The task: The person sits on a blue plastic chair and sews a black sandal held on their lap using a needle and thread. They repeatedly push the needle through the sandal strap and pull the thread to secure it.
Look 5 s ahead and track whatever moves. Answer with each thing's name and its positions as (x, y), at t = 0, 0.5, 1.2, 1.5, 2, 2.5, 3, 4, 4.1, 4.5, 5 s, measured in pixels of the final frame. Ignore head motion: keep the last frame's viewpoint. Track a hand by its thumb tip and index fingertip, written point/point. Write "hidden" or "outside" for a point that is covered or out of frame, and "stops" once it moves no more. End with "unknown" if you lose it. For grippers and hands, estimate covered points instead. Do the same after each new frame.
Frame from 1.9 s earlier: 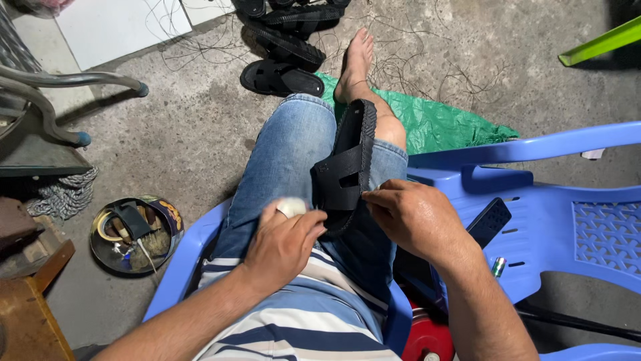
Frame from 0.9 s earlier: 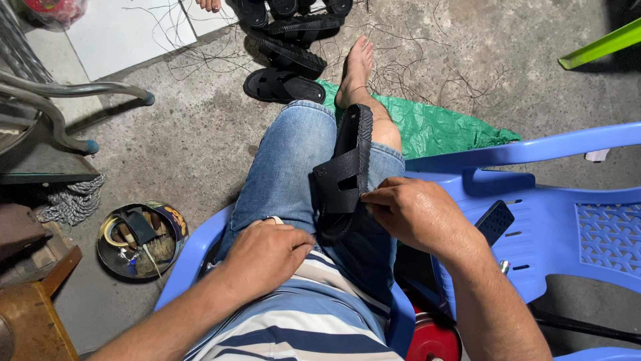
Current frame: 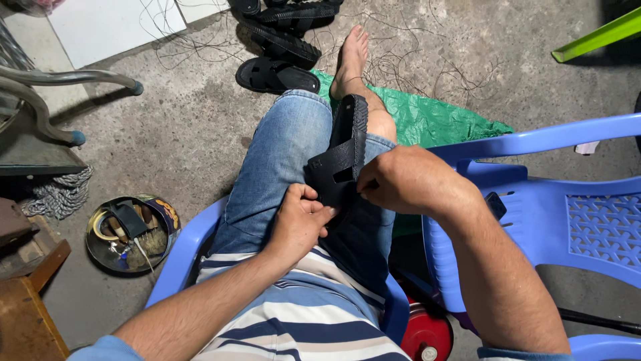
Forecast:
sewing awl needle: hidden hidden hidden hidden hidden hidden (353, 196) (396, 199) (392, 200) (391, 211) outside
left hand: (332, 209)/(316, 197) (337, 214)/(320, 199) (301, 260)/(311, 257) (344, 227)/(350, 223) (331, 213)/(315, 199) (331, 209)/(318, 196) (324, 210)/(318, 188) (352, 199)/(354, 196) (351, 210)/(356, 205) (341, 218)/(345, 214) (326, 229)/(327, 218)
right hand: (364, 191)/(365, 193) (366, 200)/(359, 197) (369, 197)/(357, 192) (368, 195)/(359, 192) (367, 190)/(366, 189) (357, 194)/(360, 195) (364, 212)/(352, 201) (368, 199)/(373, 209) (375, 192)/(391, 206) (364, 220)/(364, 213) (582, 216)/(586, 209)

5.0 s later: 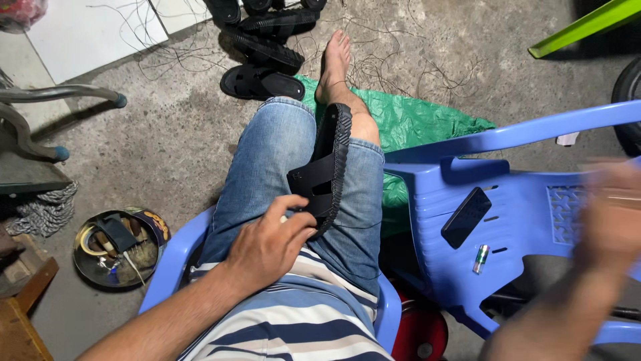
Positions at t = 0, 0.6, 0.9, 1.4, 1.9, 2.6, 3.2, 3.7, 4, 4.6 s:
black slide sandal: (325, 170) (325, 167) (323, 169) (322, 174) (323, 171) (329, 162) (330, 154) (322, 164) (320, 160) (313, 161)
sewing awl needle: (621, 199) (374, 206) (372, 209) (368, 213) (367, 200) (361, 192) hidden hidden hidden hidden
left hand: (311, 232)/(311, 221) (298, 277)/(310, 293) (304, 237)/(306, 229) (301, 232)/(304, 223) (256, 209)/(259, 197) (323, 189)/(326, 187) (330, 187)/(334, 187) (300, 231)/(304, 217) (289, 240)/(290, 237) (307, 224)/(306, 210)
right hand: (561, 204)/(564, 198) (352, 202)/(349, 202) (350, 209)/(343, 204) (341, 206)/(338, 200) (388, 222)/(371, 200) (364, 210)/(345, 199) (349, 210)/(350, 201) (346, 208)/(349, 204) (344, 192)/(347, 186) (333, 188)/(341, 185)

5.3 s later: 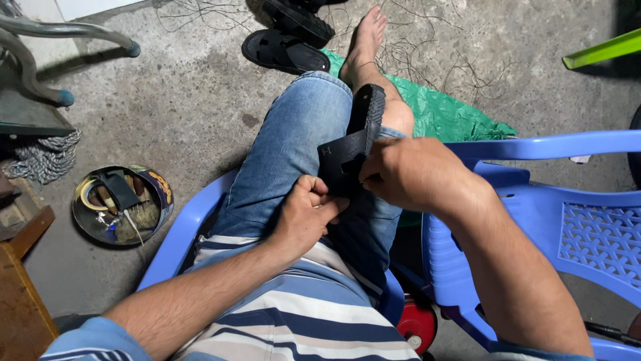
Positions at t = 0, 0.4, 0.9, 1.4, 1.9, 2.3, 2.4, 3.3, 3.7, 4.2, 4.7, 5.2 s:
black slide sandal: (353, 145) (354, 153) (363, 145) (361, 154) (359, 160) (355, 163) (355, 162) (351, 165) (351, 161) (359, 159) (355, 158) (355, 155)
sewing awl needle: hidden (408, 158) (404, 181) (396, 212) (494, 214) (403, 208) (404, 204) (405, 208) (462, 217) (390, 201) (392, 200) (391, 191)
black sewing thread: hidden (383, 165) hidden hidden hidden hidden (339, 328) hidden hidden hidden hidden hidden
left hand: (345, 202)/(327, 193) (340, 210)/(331, 190) (364, 178)/(365, 173) (352, 218)/(353, 215) (337, 221)/(342, 209) (326, 253)/(333, 259) (341, 314)/(356, 326) (317, 222)/(321, 211) (220, 187)/(214, 189) (358, 202)/(353, 184) (335, 215)/(323, 196) (347, 203)/(342, 213)
right hand: (366, 186)/(376, 184) (431, 183)/(404, 154) (384, 182)/(378, 167) (375, 213)/(373, 209) (487, 213)/(495, 197) (378, 203)/(377, 199) (378, 199)/(375, 195) (382, 203)/(375, 196) (448, 225)/(449, 207) (367, 213)/(373, 202) (397, 221)/(391, 201) (395, 209)/(373, 191)

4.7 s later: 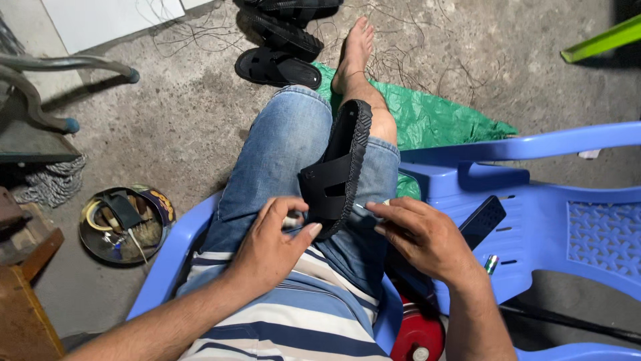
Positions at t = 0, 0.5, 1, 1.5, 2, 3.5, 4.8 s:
sewing awl needle: (371, 209) (370, 200) (369, 198) (357, 200) hidden hidden (406, 181)
left hand: (315, 227)/(304, 208) (329, 214)/(324, 225) (326, 214)/(325, 222) (340, 217)/(345, 224) (335, 216)/(341, 223) (327, 214)/(310, 200) (323, 231)/(319, 190)
right hand: (377, 230)/(370, 210) (375, 218)/(351, 201) (376, 217)/(348, 199) (368, 210)/(357, 204) (354, 209)/(359, 200) (357, 189)/(371, 185) (421, 219)/(391, 184)

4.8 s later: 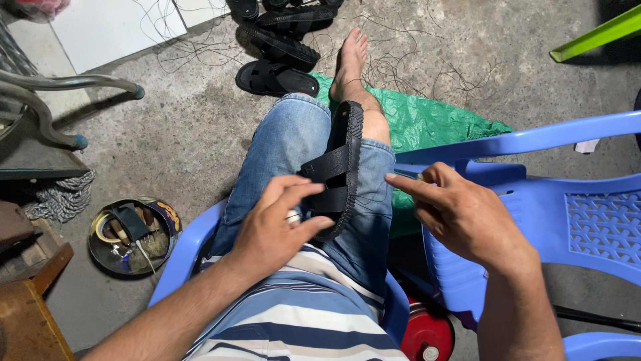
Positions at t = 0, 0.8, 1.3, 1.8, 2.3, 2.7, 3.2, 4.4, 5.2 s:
black slide sandal: (335, 170) (346, 166) (341, 168) (337, 168) (337, 174) (338, 173) (338, 175) (338, 186) (342, 175)
sewing awl needle: (405, 174) (379, 220) (368, 222) (377, 223) (387, 224) (387, 208) (383, 216) (357, 228) (372, 217)
left hand: (328, 224)/(323, 186) (339, 216)/(346, 212) (337, 221)/(343, 218) (331, 225)/(338, 219) (311, 237)/(313, 227) (305, 329)/(307, 346) (323, 230)/(319, 227) (318, 226)/(321, 213) (332, 211)/(325, 206)
right hand: (421, 210)/(391, 177) (361, 218)/(362, 212) (354, 221)/(354, 212) outside (368, 220)/(367, 215) (369, 206)/(366, 205) (359, 216)/(358, 211) (340, 229)/(343, 223) (349, 219)/(351, 213)

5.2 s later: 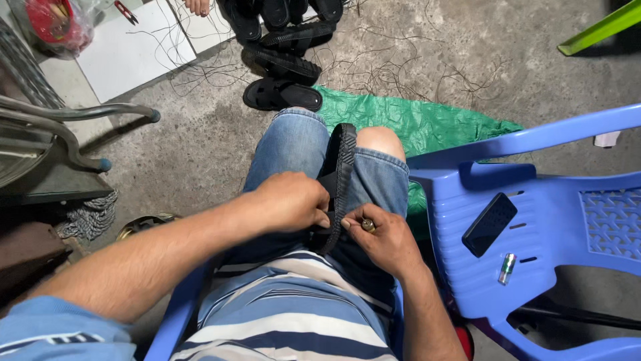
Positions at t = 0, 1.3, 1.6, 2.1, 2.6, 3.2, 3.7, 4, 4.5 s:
sewing awl needle: (368, 225) (359, 226) (359, 215) (361, 214) (350, 217) (355, 216) (361, 216) stops
left hand: (327, 221)/(322, 216) (324, 236)/(328, 208) (325, 227)/(324, 212) (329, 225)/(326, 212) (342, 226)/(335, 217) (301, 225)/(299, 224) (327, 207)/(332, 195) (327, 212)/(334, 204) (330, 208)/(336, 195)
right hand: (346, 228)/(347, 222) (371, 245)/(353, 223) (361, 231)/(347, 220) (367, 227)/(349, 218) (367, 235)/(352, 219) (351, 229)/(352, 218) (349, 228)/(352, 211) stops

